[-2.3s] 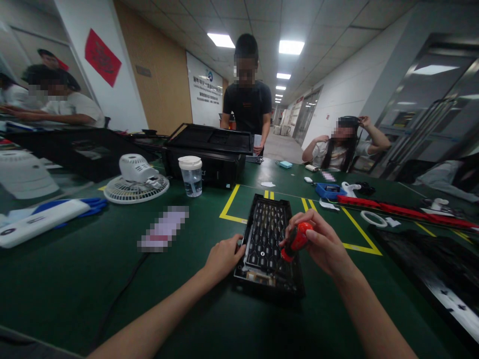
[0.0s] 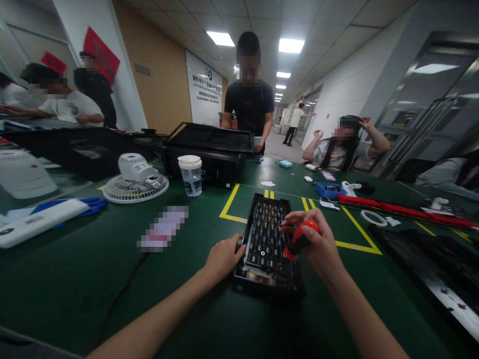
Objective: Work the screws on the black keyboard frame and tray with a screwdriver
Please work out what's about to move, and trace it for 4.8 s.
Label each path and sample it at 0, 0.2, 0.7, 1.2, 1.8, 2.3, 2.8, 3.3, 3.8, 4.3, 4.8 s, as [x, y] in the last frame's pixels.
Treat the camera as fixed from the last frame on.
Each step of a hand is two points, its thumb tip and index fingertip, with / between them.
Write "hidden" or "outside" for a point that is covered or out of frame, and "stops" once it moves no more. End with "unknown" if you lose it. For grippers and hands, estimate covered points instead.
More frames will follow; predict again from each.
right hand: [301, 226]/[310, 225] [305, 225]/[309, 223] [304, 227]/[302, 227] [313, 220]/[298, 228] [312, 222]/[299, 225] [312, 221]/[300, 224] [310, 223]/[301, 222] [310, 223]/[304, 221] [312, 224]/[305, 223] [311, 224]/[304, 223] [310, 230]/[311, 230]

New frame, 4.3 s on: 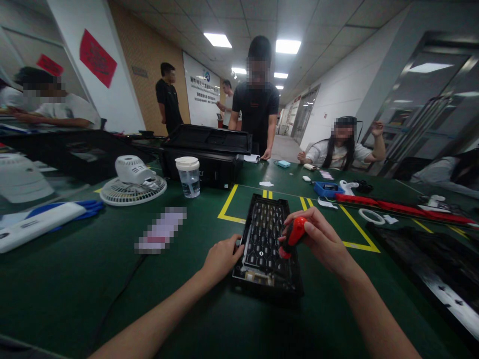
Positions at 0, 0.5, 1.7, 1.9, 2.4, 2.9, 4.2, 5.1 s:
right hand: [305, 223]/[298, 222] [304, 228]/[305, 228] [302, 231]/[294, 224] [302, 230]/[296, 225] [303, 231]/[297, 226] [299, 230]/[302, 227] [305, 226]/[294, 227] [304, 229]/[300, 227]

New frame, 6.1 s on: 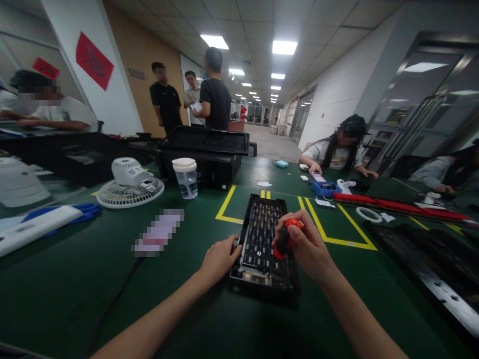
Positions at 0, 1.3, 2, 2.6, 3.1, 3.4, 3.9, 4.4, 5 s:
red and black screwdriver: [284, 239] [285, 238] [287, 239] [304, 233] [308, 231] [308, 232] [311, 229] [325, 232] [333, 238]
left hand: [241, 246]/[240, 240] [241, 246]/[241, 240] [250, 243]/[252, 236] [260, 264]/[270, 255] [253, 265]/[256, 270] [253, 265]/[254, 269] [255, 249]/[255, 251] [256, 253]/[254, 252] [255, 250]/[251, 248]
right hand: [290, 226]/[287, 226] [286, 225]/[286, 226] [302, 222]/[289, 219] [318, 221]/[314, 212] [323, 219]/[317, 212] [323, 219]/[317, 211] [329, 217]/[322, 209] [355, 213]/[350, 214] [367, 215]/[365, 224]

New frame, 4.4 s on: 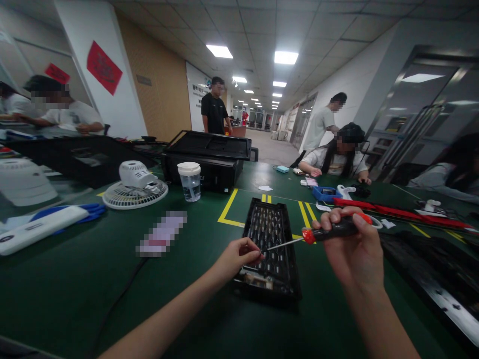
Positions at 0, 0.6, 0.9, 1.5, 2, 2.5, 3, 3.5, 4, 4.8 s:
red and black screwdriver: [326, 233] [334, 238] [334, 238] [333, 239] [330, 240] [330, 245] [334, 255] [327, 243] [288, 230] [266, 236]
small metal screw: [264, 253] [261, 250] [261, 251] [261, 251] [260, 252] [261, 254] [267, 266] [266, 258] [247, 260] hidden
left hand: [261, 253]/[259, 253] [260, 250]/[256, 249] [260, 252]/[257, 250] [259, 250]/[257, 250] [258, 250]/[257, 250] [259, 252]/[258, 255] [264, 264]/[264, 263] [248, 243]/[251, 244] [237, 240]/[239, 239] [242, 249]/[242, 247]
right hand: [354, 216]/[349, 217] [364, 218]/[362, 226] [366, 220]/[364, 226] [366, 222]/[364, 228] [361, 227]/[360, 229] [365, 240]/[360, 239] [374, 256]/[363, 251] [362, 234]/[353, 233] [305, 215]/[300, 212] [267, 223]/[266, 221]

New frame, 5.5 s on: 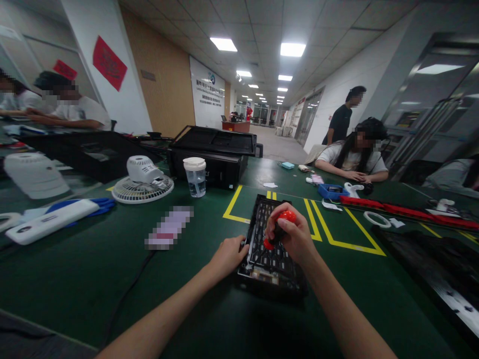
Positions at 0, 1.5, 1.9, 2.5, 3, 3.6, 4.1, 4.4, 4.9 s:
red and black screwdriver: [277, 232] [267, 233] stops
right hand: [278, 220]/[277, 217] [279, 222]/[265, 217] [277, 218]/[267, 215] [275, 218]/[265, 214] [276, 218]/[266, 214] [276, 218]/[266, 215] [273, 219]/[264, 214] [273, 219]/[269, 215] [267, 226]/[269, 220]

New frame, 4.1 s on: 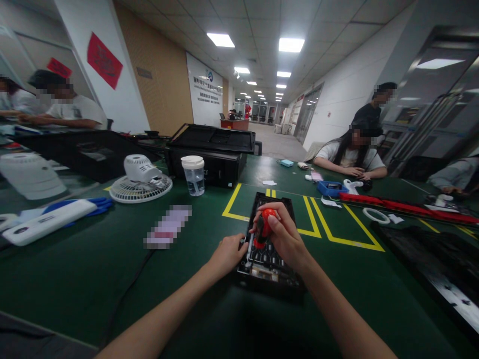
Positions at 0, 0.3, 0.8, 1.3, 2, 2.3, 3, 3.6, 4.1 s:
right hand: [270, 217]/[262, 211] [271, 216]/[267, 212] [264, 223]/[267, 217] [276, 216]/[261, 208] [271, 216]/[261, 210] [270, 218]/[262, 211] [268, 221]/[265, 213] [269, 221]/[269, 215] [267, 222]/[270, 218]

